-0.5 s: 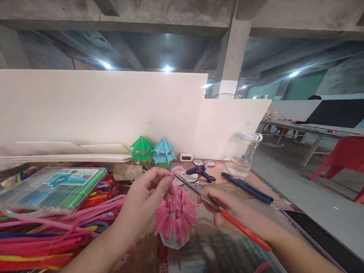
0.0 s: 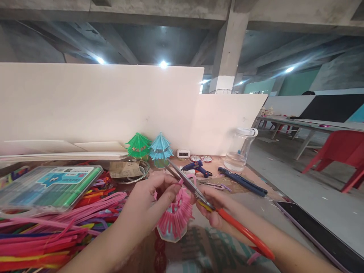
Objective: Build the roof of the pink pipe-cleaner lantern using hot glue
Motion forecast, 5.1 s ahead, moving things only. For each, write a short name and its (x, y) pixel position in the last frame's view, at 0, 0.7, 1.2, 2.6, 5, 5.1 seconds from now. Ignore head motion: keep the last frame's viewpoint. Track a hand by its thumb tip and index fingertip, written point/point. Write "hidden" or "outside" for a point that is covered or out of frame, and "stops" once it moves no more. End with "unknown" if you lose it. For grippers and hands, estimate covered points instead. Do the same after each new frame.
red and yellow handled scissors: hidden (217, 193) (212, 204) (216, 213) stops
blue hot glue gun: (195, 166) (195, 166) (195, 166) (207, 155) (209, 182) (208, 181)
pink pipe-cleaner lantern: (173, 212) (173, 212) (173, 212) (177, 207) (182, 219) (182, 219)
long pink pipe cleaner: (189, 176) (173, 178) stops
short pink pipe-cleaner piece: hidden (166, 168) (153, 164) hidden hidden hidden
left hand: (178, 184)/(178, 197) (164, 172)/(164, 175) (155, 171)/(153, 171) (170, 199)/(167, 202) (170, 210)/(175, 210) (169, 209)/(175, 211)
right hand: (210, 219)/(188, 207) (198, 192)/(206, 190) (218, 207)/(206, 200) (203, 162)/(203, 166) (209, 209)/(217, 203) (208, 209)/(217, 204)

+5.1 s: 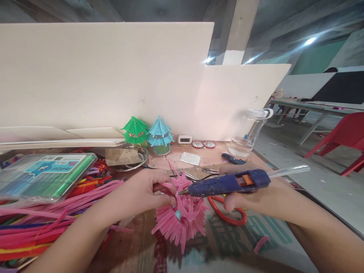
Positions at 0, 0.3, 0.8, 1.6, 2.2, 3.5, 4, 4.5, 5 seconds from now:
blue hot glue gun: (227, 184) (228, 184) (230, 186) (229, 187) (233, 189) (229, 187) (229, 188) (218, 155) (198, 152)
pink pipe-cleaner lantern: (181, 212) (180, 212) (180, 211) (180, 212) (179, 212) (180, 213) (180, 213) (174, 204) (168, 210)
left hand: (167, 200)/(174, 202) (168, 199)/(175, 200) (172, 198)/(174, 199) (169, 197)/(176, 198) (167, 198)/(173, 199) (170, 199)/(174, 200) (167, 198)/(176, 200) (167, 194)/(164, 194) (145, 165)/(148, 166)

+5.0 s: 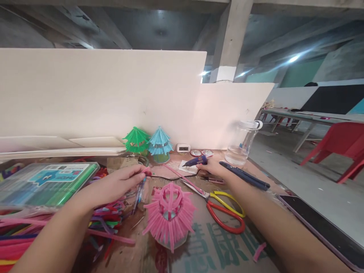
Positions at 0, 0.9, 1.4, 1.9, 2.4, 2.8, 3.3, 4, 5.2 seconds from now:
pink pipe-cleaner lantern: (170, 215) (170, 215) (173, 216) (176, 216) (179, 223) (179, 222) (178, 218) stops
short pink pipe-cleaner piece: (147, 173) (175, 185) (186, 185) (180, 192) (177, 199) (177, 199) (179, 197) (176, 194) (177, 194)
left hand: (149, 173)/(150, 174) (171, 187)/(179, 165) (162, 209)/(164, 173) (170, 212)/(178, 193) (174, 218)/(181, 196) (173, 218)/(182, 196) (174, 214)/(182, 194) (161, 188)/(172, 186) (171, 199)/(176, 185)
right hand: (196, 164)/(197, 161) (184, 187)/(177, 189) (192, 184)/(189, 189) (192, 191)/(182, 192) (188, 200)/(176, 197) (188, 200)/(179, 199) (189, 195)/(181, 195) (190, 191)/(176, 192) (189, 193)/(175, 191)

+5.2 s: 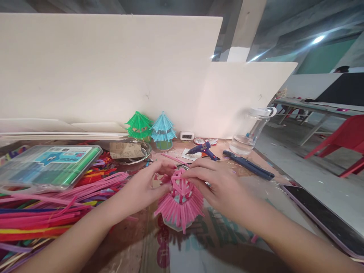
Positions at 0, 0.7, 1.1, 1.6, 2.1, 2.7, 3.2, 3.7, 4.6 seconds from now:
left hand: (173, 183)/(178, 170) (176, 175)/(170, 175) (177, 177)/(170, 174) (178, 177)/(171, 175) (177, 177)/(171, 175) (175, 176)/(170, 176) (175, 177)/(170, 175) (172, 174)/(174, 174) (173, 179)/(178, 181)
right hand: (191, 178)/(177, 176) (192, 179)/(178, 184) (194, 178)/(178, 184) (195, 178)/(185, 183) (203, 173)/(192, 174) (197, 179)/(190, 182) (194, 181)/(191, 182) (194, 181)/(191, 182) (196, 183)/(189, 184)

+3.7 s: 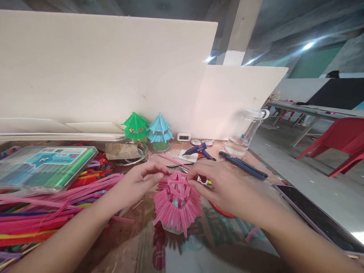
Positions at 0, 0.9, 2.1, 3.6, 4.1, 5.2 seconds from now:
blue hot glue gun: (198, 149) (198, 149) (198, 149) (198, 150) (205, 146) hidden
left hand: (168, 175)/(170, 175) (170, 180)/(174, 182) (155, 174)/(161, 155) (166, 169)/(168, 172) (176, 170)/(181, 173) (175, 178)/(177, 183)
right hand: (190, 182)/(187, 183) (192, 184)/(185, 185) (203, 165)/(205, 169) (199, 156)/(199, 151) (201, 151)/(202, 148) unknown

